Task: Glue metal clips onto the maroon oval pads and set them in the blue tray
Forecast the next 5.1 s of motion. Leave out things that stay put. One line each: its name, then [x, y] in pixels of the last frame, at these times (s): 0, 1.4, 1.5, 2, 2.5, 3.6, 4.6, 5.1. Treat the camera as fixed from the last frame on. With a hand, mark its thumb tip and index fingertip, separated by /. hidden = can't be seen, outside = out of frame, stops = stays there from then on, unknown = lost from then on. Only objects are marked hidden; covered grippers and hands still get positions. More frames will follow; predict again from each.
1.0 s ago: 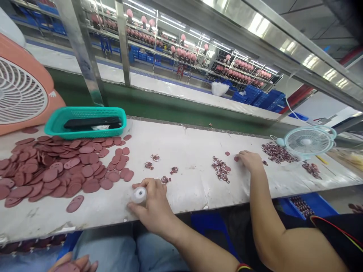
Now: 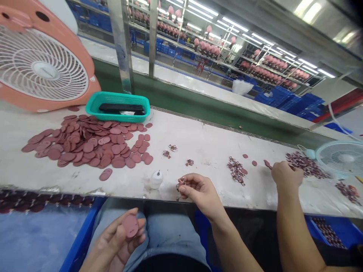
maroon oval pad: [130, 225] [133, 240] [132, 240] [131, 236] [130, 250] [130, 233] [100, 246] [99, 247]
maroon and metal clip: [181, 184] [137, 242] [137, 243] [135, 238] [137, 263] [134, 240] [103, 251] [103, 238]
left hand: [130, 222]/[133, 211] [130, 237]/[143, 231] [130, 235]/[141, 229] [129, 236]/[139, 225] [131, 263]/[134, 238] [128, 231]/[139, 225] [96, 244]/[115, 233] [90, 240]/[114, 229]
right hand: [177, 184]/[177, 184] [140, 246]/[134, 244] [140, 246]/[134, 243] [139, 241]/[136, 238] [144, 259]/[138, 258] [138, 240]/[132, 241] [105, 253]/[99, 254] [114, 238]/[103, 223]

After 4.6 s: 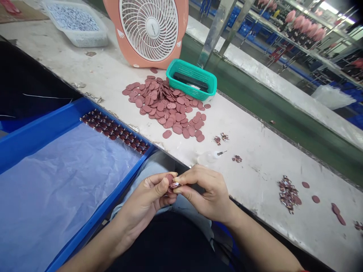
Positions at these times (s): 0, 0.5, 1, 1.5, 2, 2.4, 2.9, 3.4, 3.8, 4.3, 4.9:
translucent glue bottle: [209, 159] [209, 159] [209, 159] [209, 159] [209, 159] [209, 159] [209, 159] [198, 180] [190, 183] [236, 202] [230, 218]
maroon oval pad: [170, 181] [166, 181] [159, 177] [138, 155] [112, 142] [109, 142] hidden hidden hidden hidden hidden
maroon and metal clip: [175, 185] [169, 176] [162, 175] [130, 162] [104, 144] hidden hidden hidden hidden hidden hidden
maroon oval pad: [167, 134] [167, 134] [167, 134] [167, 134] [167, 134] [167, 134] [167, 134] [168, 154] [169, 184] [162, 182] [171, 186]
left hand: [172, 178]/[177, 178] [165, 173]/[173, 174] [156, 167]/[163, 175] [138, 162]/[135, 166] [112, 142]/[110, 142] [115, 142]/[111, 140] [157, 151]/[155, 132] [177, 199]/[191, 203] [170, 191]/[172, 175] [153, 181]/[166, 171] [167, 188]/[174, 178]
right hand: [177, 187]/[175, 185] [184, 181]/[181, 166] [163, 179]/[159, 171] [140, 164]/[135, 157] [153, 175]/[147, 171] [165, 174]/[159, 172] [200, 165]/[219, 153] [186, 190]/[185, 180] [190, 178]/[187, 170] [239, 223]/[223, 185] [233, 236]/[218, 196]

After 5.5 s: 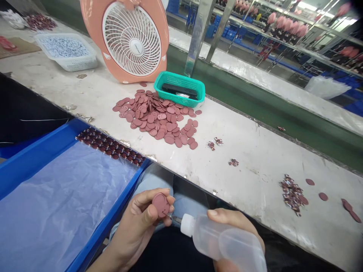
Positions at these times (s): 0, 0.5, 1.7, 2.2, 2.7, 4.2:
translucent glue bottle: [226, 242] [225, 240] [218, 186] [200, 159] stops
maroon oval pad: [161, 205] [162, 206] [155, 196] hidden hidden [176, 201]
maroon and metal clip: [233, 162] [233, 162] [233, 162] [233, 162] [236, 162] [179, 207]
left hand: [157, 207]/[166, 194] [157, 207]/[167, 194] [156, 197]/[159, 185] unknown
right hand: outside/[215, 217] [223, 262]/[213, 214] [234, 190]/[212, 170] [214, 164]/[218, 147] [240, 165]/[234, 162] [186, 211]/[179, 206]

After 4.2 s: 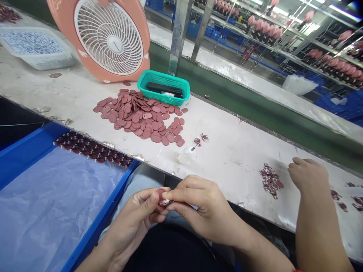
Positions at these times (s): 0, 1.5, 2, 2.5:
maroon oval pad: [161, 197] [154, 184] [113, 178] [89, 175]
maroon and metal clip: [164, 202] [158, 191] [109, 183] [81, 178]
left hand: [161, 193]/[168, 194] [141, 183]/[155, 180] unknown
right hand: [169, 204]/[162, 201] [162, 196]/[155, 188] unknown

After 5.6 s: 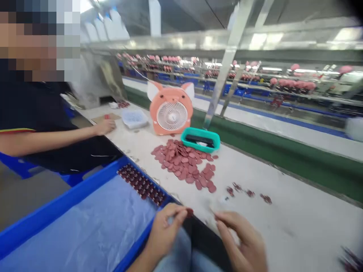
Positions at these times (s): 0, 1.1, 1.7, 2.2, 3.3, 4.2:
translucent glue bottle: [218, 208] [218, 208] [218, 202] [272, 252] [249, 271] hidden
maroon oval pad: [188, 212] [179, 226] [179, 214] [189, 221] [194, 230] [192, 233]
left hand: [185, 212]/[192, 212] [182, 230]/[177, 216] [180, 213]/[178, 207] [191, 217]/[191, 212] [198, 231]/[194, 221] [192, 233]/[192, 221]
right hand: [219, 227]/[214, 222] [225, 222]/[230, 219] [216, 204]/[216, 195] [271, 261]/[259, 231] outside/[237, 241] unknown

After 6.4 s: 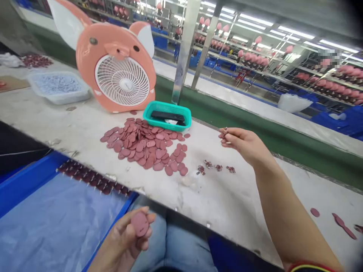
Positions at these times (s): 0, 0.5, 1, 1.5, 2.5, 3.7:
maroon oval pad: [140, 224] outside outside [157, 267] [159, 257] [141, 255]
maroon and metal clip: [225, 136] [170, 267] outside outside [162, 270] [145, 260]
left hand: [138, 222]/[142, 210] outside/[164, 260] outside/[166, 269] [155, 269]/[166, 263] [160, 255]/[166, 248] [136, 251]/[147, 249]
right hand: [221, 135]/[218, 135] outside/[165, 263] outside outside [168, 271]/[158, 271] [148, 271]/[139, 259]

